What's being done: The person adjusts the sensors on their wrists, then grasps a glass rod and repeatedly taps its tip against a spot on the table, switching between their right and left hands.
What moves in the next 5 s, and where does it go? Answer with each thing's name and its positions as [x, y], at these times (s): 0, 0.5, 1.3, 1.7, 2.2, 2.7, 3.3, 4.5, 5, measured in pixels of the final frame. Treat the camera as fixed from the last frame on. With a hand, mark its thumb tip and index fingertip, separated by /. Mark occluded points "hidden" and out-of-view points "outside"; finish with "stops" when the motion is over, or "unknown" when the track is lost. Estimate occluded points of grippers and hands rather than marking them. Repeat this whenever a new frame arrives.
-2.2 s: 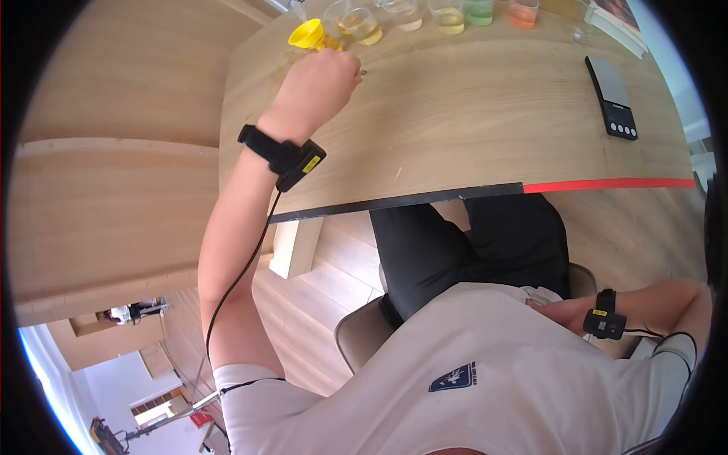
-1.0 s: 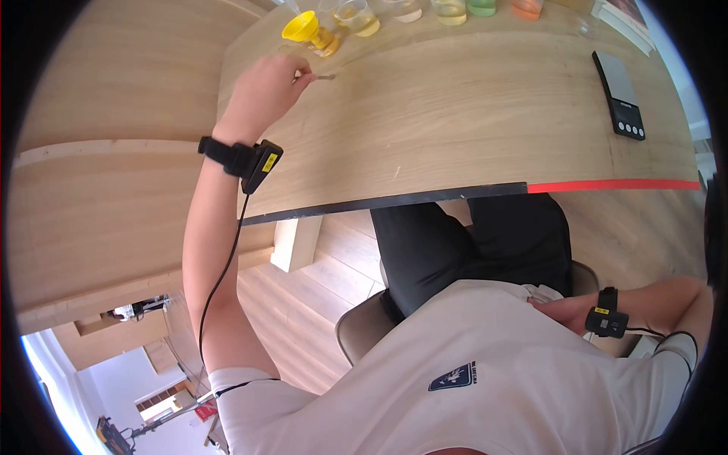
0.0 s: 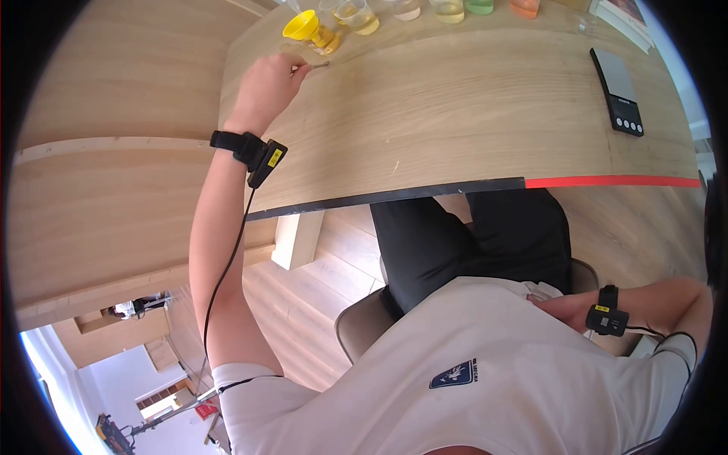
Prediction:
thin metal lab spoon: [314, 66] [311, 94] [323, 92] [330, 82] [328, 86] [322, 83] [322, 81] [342, 52] [356, 51]
left hand: [308, 68]/[302, 66] [304, 91]/[298, 89] [314, 82]/[307, 81] [321, 77]/[311, 77] [319, 75]/[309, 73] [316, 73]/[304, 73] [314, 75]/[301, 69] [334, 43]/[317, 37] [352, 44]/[336, 39]

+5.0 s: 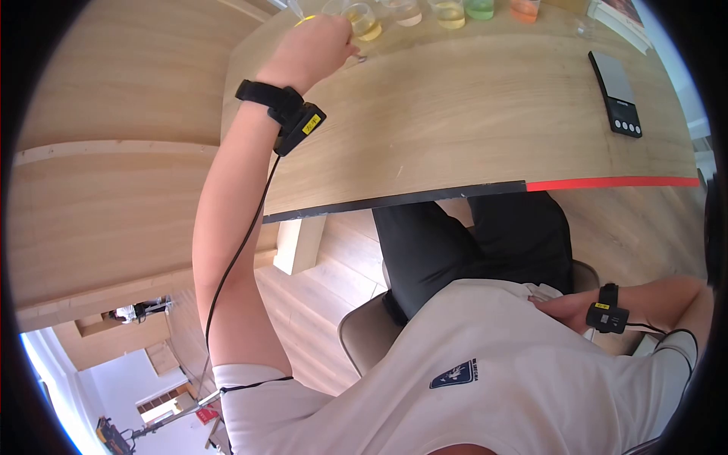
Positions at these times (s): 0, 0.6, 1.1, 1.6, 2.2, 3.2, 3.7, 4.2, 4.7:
thin metal lab spoon: [358, 57] [354, 90] [363, 61] [354, 89] [383, 81] [386, 77] [379, 80] [408, 61] [406, 37]
left hand: [354, 50]/[338, 45] [350, 76]/[331, 69] [358, 53]/[339, 50] [350, 75]/[332, 70] [384, 64]/[365, 58] [387, 63]/[368, 56] [379, 63]/[359, 59] [401, 55]/[383, 49] [401, 35]/[382, 32]

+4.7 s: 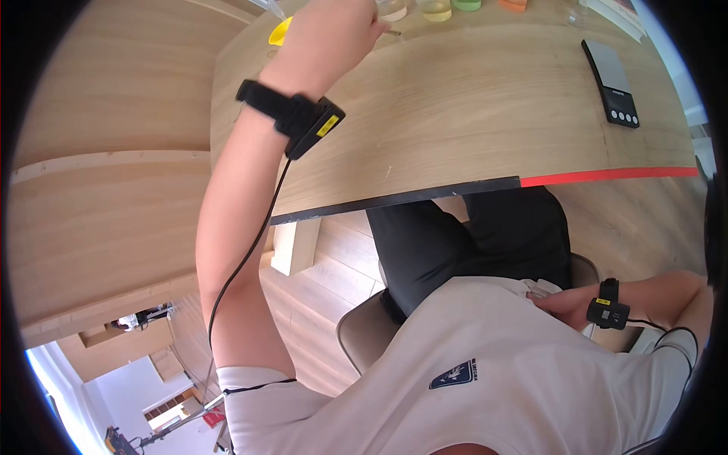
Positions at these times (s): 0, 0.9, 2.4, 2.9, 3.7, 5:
thin metal lab spoon: [389, 32] [448, 49] [302, 89] [298, 90] [301, 87] [300, 83]
left hand: [384, 29]/[364, 28] [441, 40]/[418, 36] [296, 82]/[282, 81] [291, 82]/[277, 81] [292, 83]/[282, 77] [293, 76]/[278, 73]

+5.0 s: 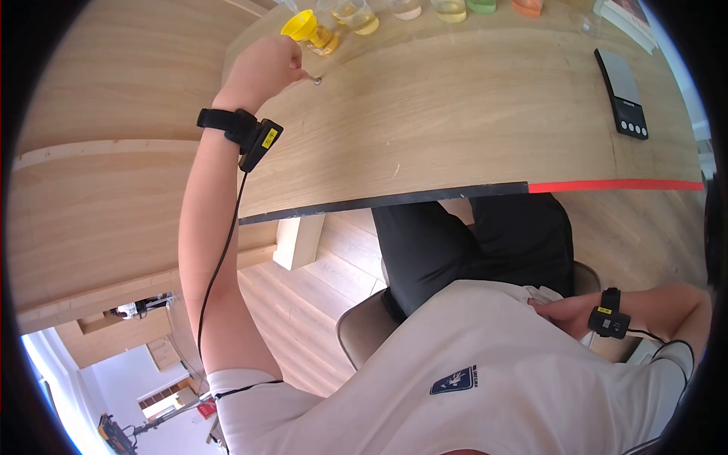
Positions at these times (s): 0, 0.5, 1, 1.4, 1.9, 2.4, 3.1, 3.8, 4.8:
thin metal lab spoon: [311, 77] [314, 72] [330, 64] [340, 71] [354, 76] [346, 67] [344, 67] [342, 69] [337, 70]
left hand: [304, 70]/[289, 66] [308, 73]/[291, 67] [320, 57]/[302, 54] [334, 64]/[316, 59] [347, 65]/[327, 56] [344, 59]/[327, 49] [343, 57]/[323, 51] [339, 58]/[315, 58] [335, 60]/[316, 55]

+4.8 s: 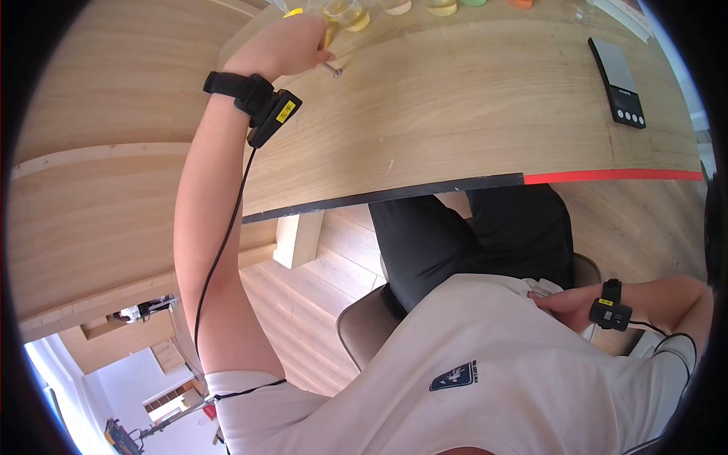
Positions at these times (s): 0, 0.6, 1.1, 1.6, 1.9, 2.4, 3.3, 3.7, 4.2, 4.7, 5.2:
thin metal lab spoon: [329, 67] [334, 51] [339, 81] [355, 67] [353, 82] [375, 52] [387, 40] [383, 46] [423, 52] [421, 43] [419, 35]
left hand: [326, 58]/[307, 53] [324, 44]/[311, 40] [327, 67]/[320, 59] [344, 59]/[333, 54] [345, 64]/[334, 59] [369, 42]/[355, 40] [378, 37]/[364, 32] [375, 39]/[357, 33] [412, 34]/[392, 30] [424, 32]/[413, 25] [415, 43]/[413, 34]

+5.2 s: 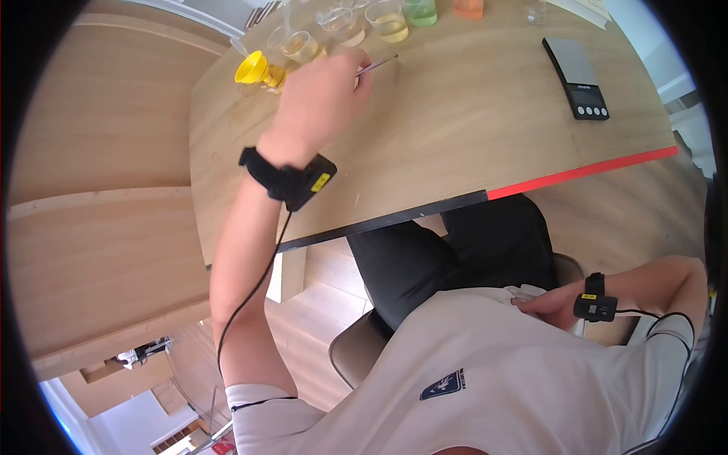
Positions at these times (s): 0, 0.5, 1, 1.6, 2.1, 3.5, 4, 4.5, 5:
thin metal lab spoon: [371, 67] [431, 55] [409, 63] [276, 69] [257, 90] [260, 95] stops
left hand: [368, 76]/[366, 66] [403, 82]/[412, 66] [385, 69]/[381, 65] [268, 70]/[268, 70] [243, 89]/[245, 86] [258, 83]/[253, 86] [262, 82]/[254, 86] [264, 79]/[254, 87] [265, 78]/[250, 92]

